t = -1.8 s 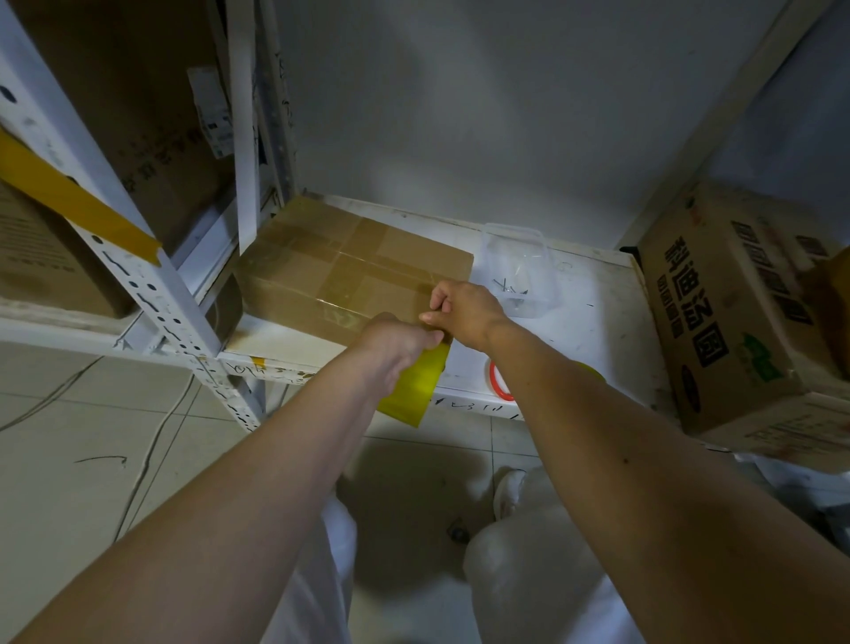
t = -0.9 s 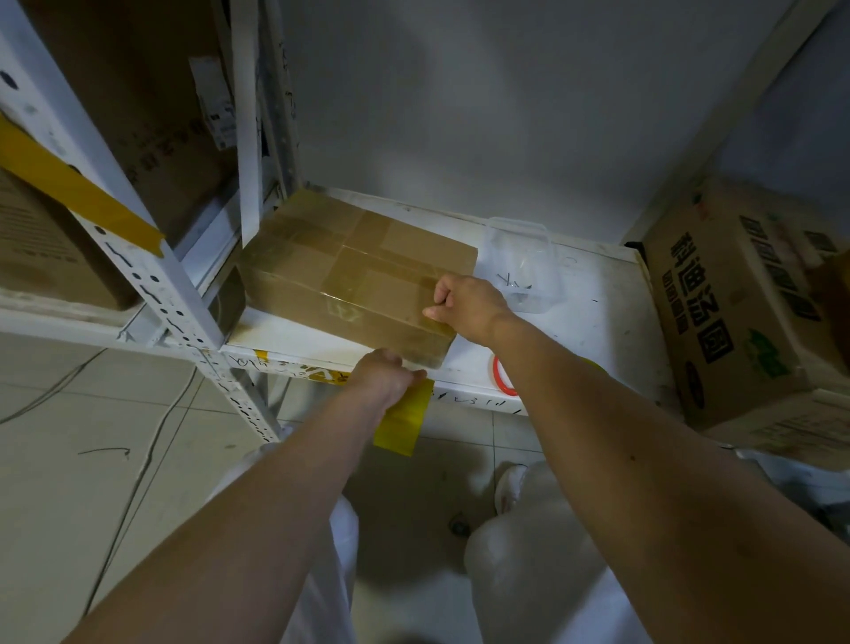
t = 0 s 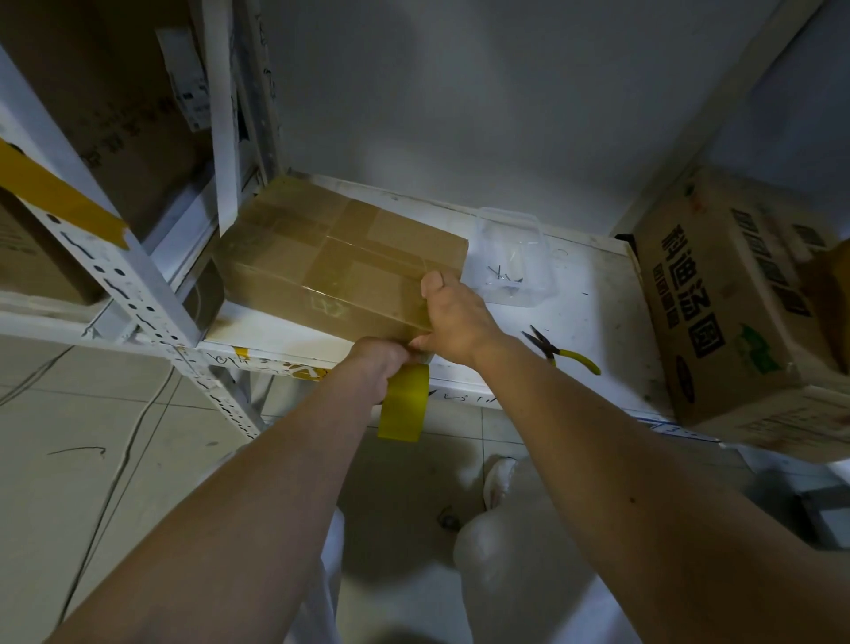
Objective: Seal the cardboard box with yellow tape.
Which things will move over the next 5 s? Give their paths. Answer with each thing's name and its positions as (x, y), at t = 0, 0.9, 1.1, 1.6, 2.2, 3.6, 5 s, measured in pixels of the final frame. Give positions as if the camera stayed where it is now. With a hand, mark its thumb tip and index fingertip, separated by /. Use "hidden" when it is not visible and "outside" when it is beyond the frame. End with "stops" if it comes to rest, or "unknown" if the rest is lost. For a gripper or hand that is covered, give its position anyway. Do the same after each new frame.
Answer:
yellow tape roll: (404, 404) (399, 404) (398, 405) (397, 403) (393, 407) (377, 420) (350, 389)
red-handled scissors: (499, 365) (511, 356) (531, 353) (490, 388) (477, 376) (512, 367) (479, 379)
left hand: (436, 362)/(419, 359) (425, 363)/(413, 363) (427, 364)/(415, 363) (425, 368)/(415, 368) (421, 369)/(414, 370) (406, 385)/(404, 384) (370, 346)/(367, 347)
right hand: (407, 343)/(422, 290) (497, 364)/(526, 378) (505, 376)/(508, 374) (470, 402)/(484, 406) (464, 391)/(466, 403) (497, 379)/(537, 372) (380, 328)/(383, 274)

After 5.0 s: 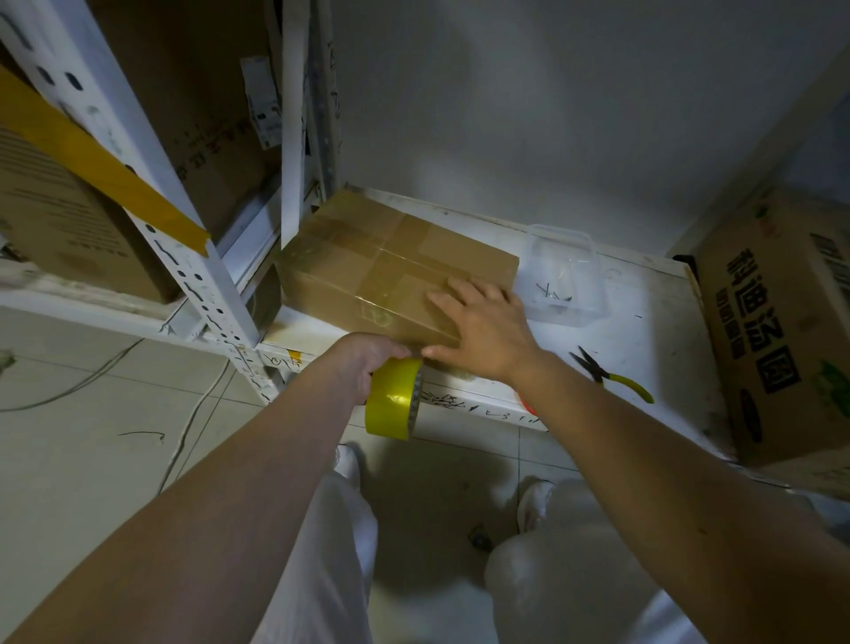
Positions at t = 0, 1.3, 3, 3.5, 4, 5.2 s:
yellow tape roll: (394, 398) (402, 422) hidden hidden (408, 394) (406, 424)
left hand: (417, 357)/(413, 359) (419, 396)/(426, 373) unknown
right hand: (428, 341)/(433, 288) (423, 346)/(431, 350) (411, 297)/(421, 301) (406, 295)/(417, 296) (391, 297)/(447, 269) (407, 314)/(456, 271)

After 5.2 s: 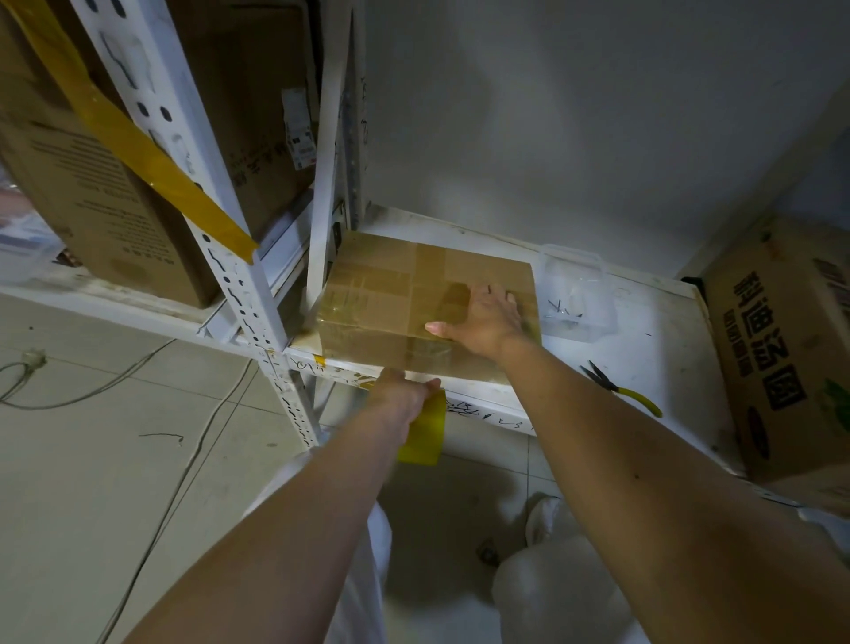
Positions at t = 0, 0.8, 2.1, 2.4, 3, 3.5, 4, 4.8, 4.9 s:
yellow tape roll: (424, 428) (424, 425) (418, 427) (414, 429) (408, 427) (393, 436) (400, 438) (391, 442) (390, 441)
red-handled scissors: hidden (544, 383) (511, 398) (481, 384) (476, 385) (489, 407) (445, 313) (436, 337) (437, 336)
left hand: (446, 380)/(418, 380) (435, 386)/(429, 382) (437, 381)/(428, 380) (442, 385)/(432, 386) (444, 379)/(424, 378) (428, 372)/(419, 400) (429, 366)/(425, 398) (414, 375)/(412, 401) (412, 375)/(412, 401)
right hand: (428, 323)/(474, 284) (534, 380)/(569, 378) (488, 400)/(493, 414) (468, 389)/(474, 412) (453, 394)/(478, 409) (479, 431)/(515, 413) (434, 330)/(457, 299) (446, 360)/(449, 325) (445, 355)/(446, 321)

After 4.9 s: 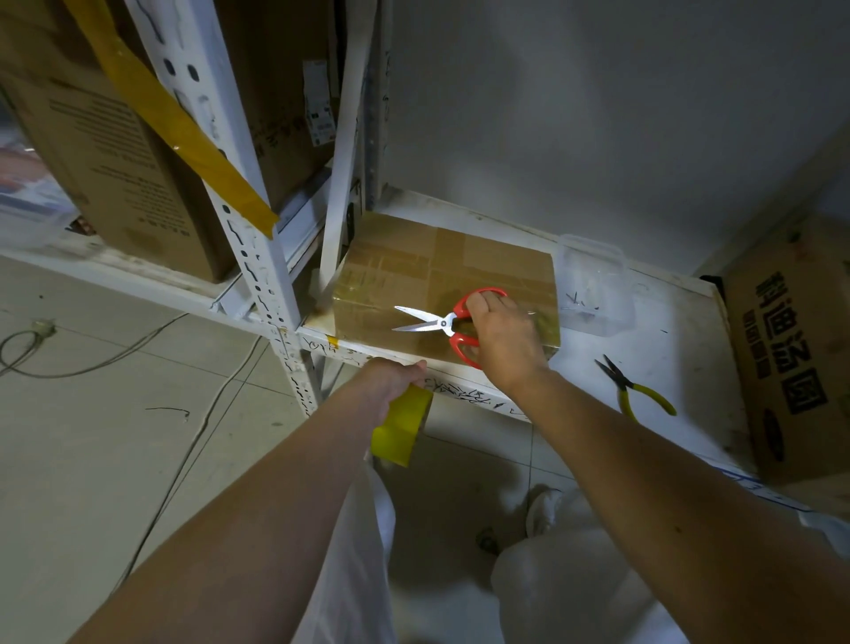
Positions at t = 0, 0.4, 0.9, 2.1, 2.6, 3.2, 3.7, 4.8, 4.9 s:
small taped cardboard box: (445, 289) (445, 289) (444, 293) (487, 302) stops
yellow tape roll: (401, 425) (338, 393) (345, 361) (389, 429) (410, 400) (400, 396) stops
red-handled scissors: (454, 321) (477, 324) (543, 299) (420, 342) (423, 301) (408, 259) (395, 261) (379, 292) (378, 295)
left hand: (426, 359)/(425, 386) (356, 343)/(346, 350) (369, 311)/(367, 311) (391, 389)/(402, 393) (425, 389)/(390, 336) (412, 336)/(384, 368) (404, 327)/(381, 354) (411, 355)/(404, 370) (404, 358)/(399, 367)
right hand: (460, 341)/(463, 307) (474, 335)/(484, 313) (536, 308)/(558, 312) (392, 385)/(414, 355) (405, 333)/(427, 327) (402, 289)/(410, 277) (389, 293)/(398, 270) (371, 326)/(381, 295) (375, 335)/(380, 300)

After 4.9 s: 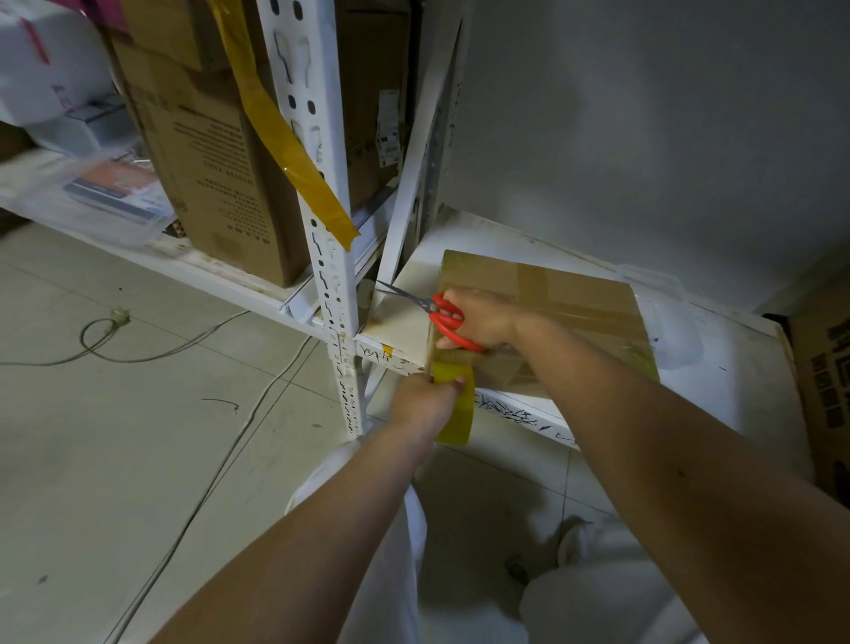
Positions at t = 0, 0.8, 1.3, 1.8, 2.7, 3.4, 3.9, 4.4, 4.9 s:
yellow tape roll: (454, 404) (452, 420) (453, 417) (446, 418) (439, 422) (415, 435) (411, 433) (412, 431) (403, 396)
red-handled scissors: (438, 311) (437, 315) (446, 330) (537, 404) (500, 398) (513, 363) (457, 331) (468, 344) (623, 321)
left hand: (459, 373)/(454, 381) (451, 378)/(439, 372) (451, 376)/(441, 376) (457, 384)/(448, 378) (460, 390)/(453, 380) (437, 400)/(428, 387) (425, 389)/(420, 386) (427, 390)/(422, 387) (432, 355)/(431, 361)
right hand: (433, 348)/(440, 315) (432, 352)/(434, 312) (454, 359)/(452, 309) (515, 416)/(537, 426) (475, 406)/(504, 421) (485, 387)/(522, 378) (438, 349)/(482, 323) (469, 373)/(486, 335) (598, 320)/(625, 333)

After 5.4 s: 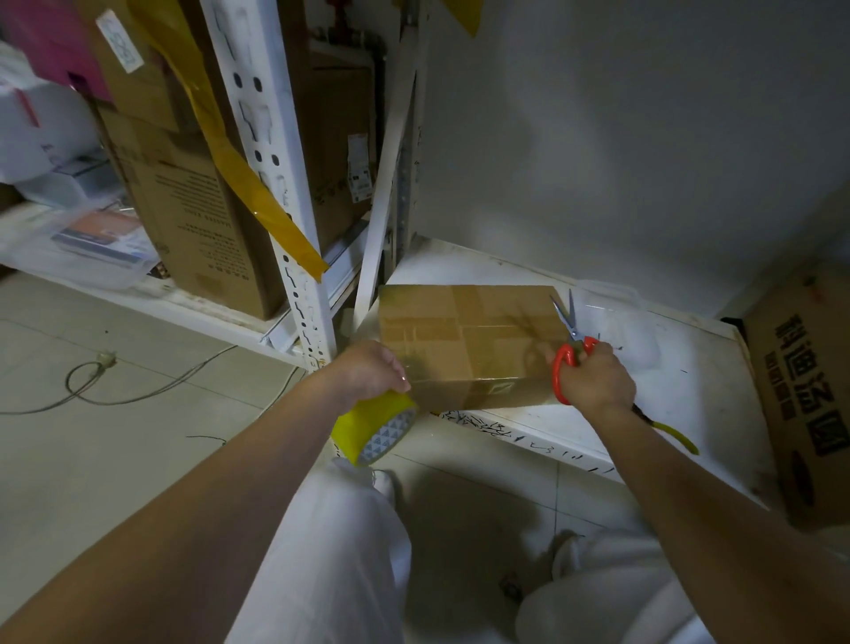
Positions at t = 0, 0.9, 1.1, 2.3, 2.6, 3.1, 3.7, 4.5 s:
small taped cardboard box: (475, 345) (487, 333) (476, 330) (483, 331) stops
yellow tape roll: (375, 428) (394, 390) (388, 389) (417, 465) (433, 453) (453, 445) (454, 441) (453, 456)
red-handled scissors: (574, 345) (521, 340) (519, 333) (515, 332) (467, 377) (469, 371) (472, 333) (472, 331)
left hand: (410, 384)/(408, 383) (425, 348)/(421, 348) (421, 353)/(419, 352) (433, 430)/(433, 422) (440, 419)/(446, 411) (463, 433)/(439, 376) (465, 385)/(438, 402) (467, 439)/(468, 431)
right hand: (550, 347)/(584, 358) (507, 347)/(527, 347) (512, 344)/(525, 336) (502, 345)/(521, 333) (445, 412)/(456, 392) (454, 398)/(468, 386) (462, 354)/(469, 347) (461, 365)/(476, 350)

